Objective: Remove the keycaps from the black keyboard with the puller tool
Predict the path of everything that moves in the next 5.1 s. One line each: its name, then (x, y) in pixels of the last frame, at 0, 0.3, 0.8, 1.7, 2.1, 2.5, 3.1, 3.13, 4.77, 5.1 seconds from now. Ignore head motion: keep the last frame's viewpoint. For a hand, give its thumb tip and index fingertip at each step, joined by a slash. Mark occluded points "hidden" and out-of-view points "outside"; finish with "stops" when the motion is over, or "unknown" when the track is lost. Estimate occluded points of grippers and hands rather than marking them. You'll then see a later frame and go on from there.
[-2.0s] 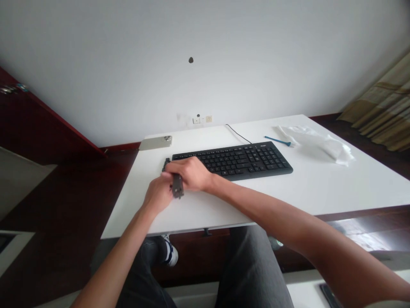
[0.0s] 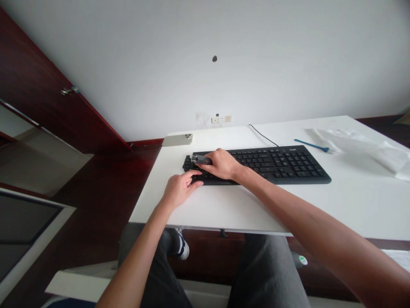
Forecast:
dark gray keycap puller: (202, 160) (200, 165) (197, 163) (202, 153) (203, 155) (200, 154) (189, 158) (188, 159) hidden hidden
left hand: (202, 182)/(200, 176) (200, 180)/(199, 177) (199, 178)/(199, 176) (200, 179)/(200, 174) (199, 178)/(200, 174) (198, 178)/(199, 177) (199, 179)/(196, 182) (199, 179)/(195, 183) (194, 177)/(196, 171) (180, 168)/(179, 164)
right hand: (198, 164)/(210, 170) (196, 170)/(207, 173) (197, 168)/(205, 172) (198, 164)/(210, 175) (198, 168)/(210, 177) (191, 166)/(202, 178) (191, 168)/(199, 174) (191, 168)/(199, 174) unknown

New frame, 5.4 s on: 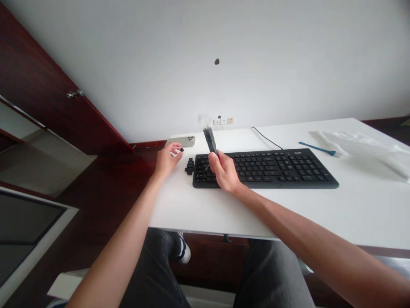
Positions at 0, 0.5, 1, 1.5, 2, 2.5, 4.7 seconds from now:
dark gray keycap puller: hidden (211, 143) (208, 144) (207, 146) (205, 146) (205, 145) (200, 174)
small black keycap: (182, 150) (186, 154) (186, 155) (184, 155) (186, 154) stops
left hand: (182, 154)/(182, 148) (183, 157)/(187, 153) (183, 157)/(187, 149) (184, 157)/(187, 151) (188, 157)/(187, 154) stops

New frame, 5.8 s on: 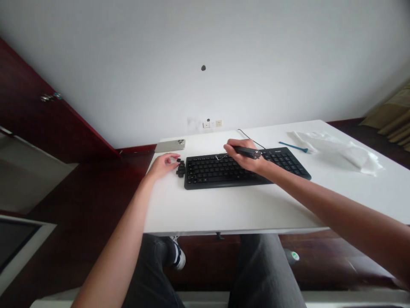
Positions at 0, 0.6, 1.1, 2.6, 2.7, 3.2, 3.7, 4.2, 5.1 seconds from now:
dark gray keycap puller: (245, 152) (252, 154) (251, 158) (258, 141) (261, 138) (257, 144) (261, 140) (259, 141) (257, 149)
left hand: (177, 165)/(179, 157) (214, 172)/(214, 170) (241, 180)/(234, 171) stops
right hand: (225, 147)/(234, 155) (237, 158)/(243, 162) (237, 161)/(249, 165) (243, 150)/(252, 157) (244, 148)/(251, 155) (243, 157)/(252, 163) (244, 147)/(249, 154) (243, 147)/(249, 154) (238, 156)/(247, 161)

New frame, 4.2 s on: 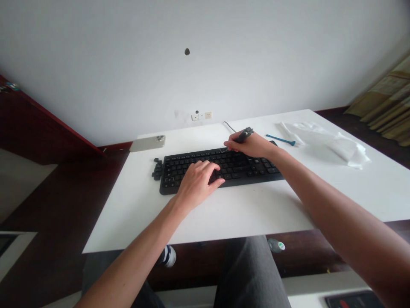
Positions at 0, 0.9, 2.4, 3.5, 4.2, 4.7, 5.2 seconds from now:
dark gray keycap puller: (243, 136) (239, 145) (235, 161) (230, 146) (231, 146) (225, 154) (226, 159)
left hand: (222, 180)/(220, 172) (224, 180)/(219, 170) (221, 179)/(219, 171) (224, 172)/(219, 170) (216, 177)/(217, 170) (216, 175)/(220, 168) (174, 139)/(177, 141)
right hand: (226, 143)/(233, 150) (218, 154)/(229, 159) (223, 166)/(231, 169) (214, 164)/(225, 172) (211, 162)/(223, 171) (206, 163)/(224, 172) (210, 164)/(230, 166)

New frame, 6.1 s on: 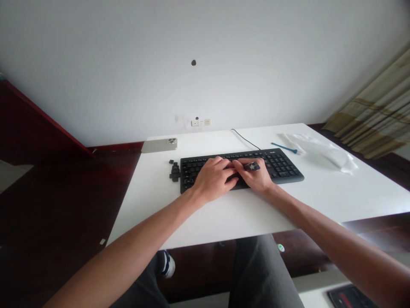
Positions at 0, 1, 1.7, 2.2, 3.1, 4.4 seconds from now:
dark gray keycap puller: (250, 167) (259, 161) (193, 148) (188, 153) (184, 149) (189, 145)
left hand: (236, 178)/(236, 175) (197, 151)/(197, 154) (185, 164)/(184, 162) (183, 163)/(183, 162) (184, 162)/(184, 161) (175, 154)/(176, 155)
right hand: (235, 162)/(245, 175) (245, 150)/(244, 153) (194, 149)/(191, 150) (193, 155)/(191, 156) (180, 152)/(183, 159) (187, 149)/(190, 156)

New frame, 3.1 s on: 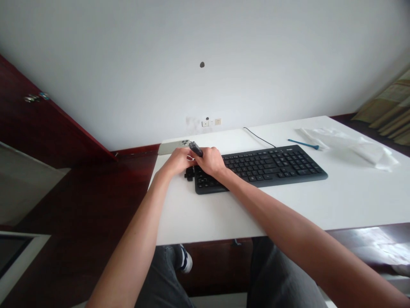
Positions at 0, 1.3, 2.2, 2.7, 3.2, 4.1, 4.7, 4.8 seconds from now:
dark gray keycap puller: (197, 150) (201, 145) (198, 155) (199, 149) (198, 148) (202, 147) stops
left hand: (197, 162)/(197, 162) (189, 155)/(189, 155) (186, 160)/(188, 162) (192, 156)/(192, 156) (195, 163)/(197, 164) (199, 163)/(197, 162) stops
right hand: (193, 153)/(196, 159) (199, 149)/(202, 156) (205, 154)/(199, 153) (199, 153)/(203, 155) (202, 153)/(202, 156) (193, 149)/(199, 160) (198, 145)/(200, 157) (198, 146)/(200, 158)

